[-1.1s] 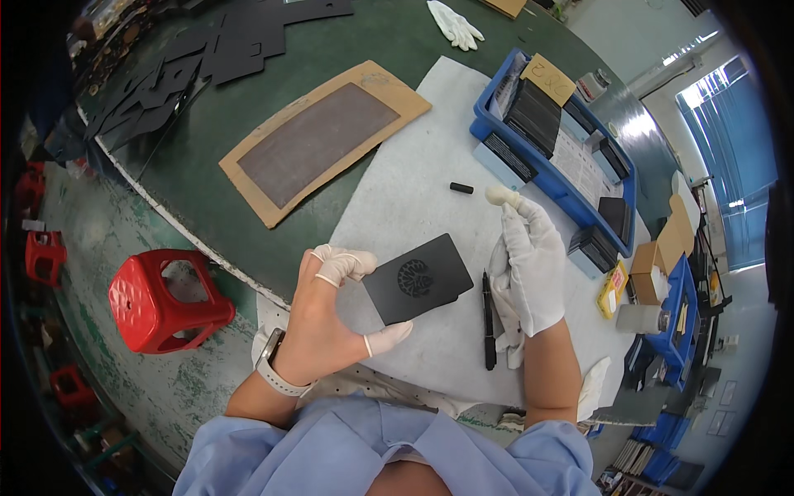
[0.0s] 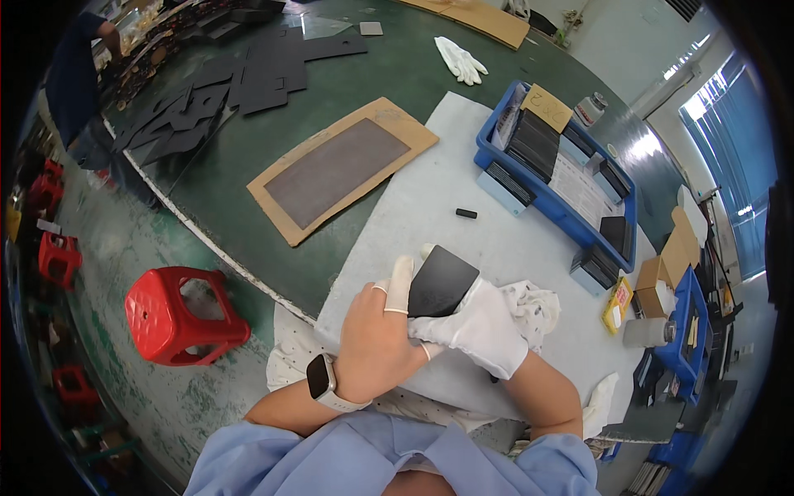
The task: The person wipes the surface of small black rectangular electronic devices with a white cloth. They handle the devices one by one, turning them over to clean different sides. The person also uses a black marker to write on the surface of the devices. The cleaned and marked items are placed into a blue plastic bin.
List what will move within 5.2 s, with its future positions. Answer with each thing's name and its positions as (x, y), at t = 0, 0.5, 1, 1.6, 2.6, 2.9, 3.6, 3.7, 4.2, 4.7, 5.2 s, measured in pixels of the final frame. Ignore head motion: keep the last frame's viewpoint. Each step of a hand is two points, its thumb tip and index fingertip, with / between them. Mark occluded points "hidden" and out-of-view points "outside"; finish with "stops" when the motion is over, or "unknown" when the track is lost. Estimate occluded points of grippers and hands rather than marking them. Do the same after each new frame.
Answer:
black rectangular card with round emblem: (440, 281) (440, 324) (451, 340) (419, 257) (427, 301) stops
black rectangular card with round emblem: hidden hidden hidden (424, 311) (432, 366) (424, 361) (422, 358) (423, 358) stops
black marker pen: (493, 376) (493, 376) (493, 376) (493, 376) (493, 376) (493, 376) (445, 403) (450, 402) (480, 385) (477, 374) (469, 378)
left hand: (444, 337)/(405, 260) (442, 358)/(433, 301) (435, 376)/(439, 317) (435, 343)/(399, 279) (416, 394)/(421, 334) (404, 396)/(400, 324) (395, 391)/(390, 341) (394, 389)/(389, 340) (398, 390)/(388, 338) stops
right hand: (413, 321)/(421, 265) (449, 294)/(451, 238) (463, 285)/(445, 252) (440, 279)/(462, 228) (500, 319)/(491, 312) (502, 340)/(494, 331) (439, 402)/(425, 386) (436, 402)/(420, 385) (439, 369)/(426, 350) (447, 370)/(447, 354) (435, 377)/(443, 363)

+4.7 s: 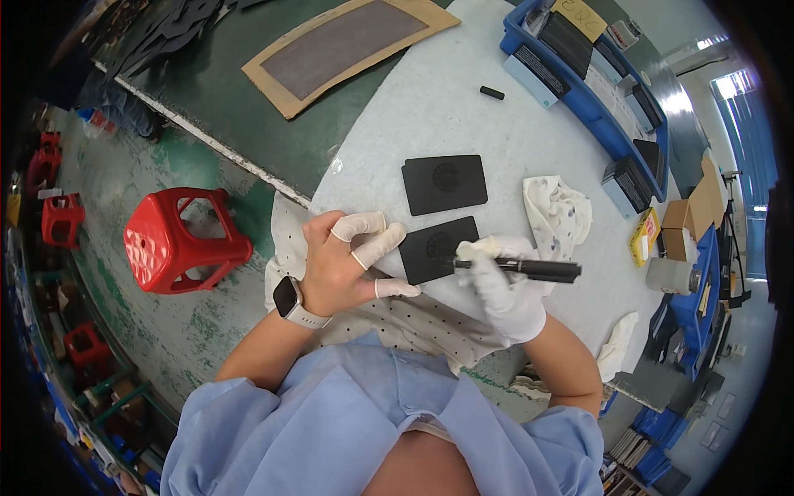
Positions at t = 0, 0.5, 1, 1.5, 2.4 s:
right hand: (467, 269)/(467, 249) (451, 280)/(461, 262) (454, 277)/(465, 259) (450, 279)/(458, 262) (468, 262)/(467, 233)

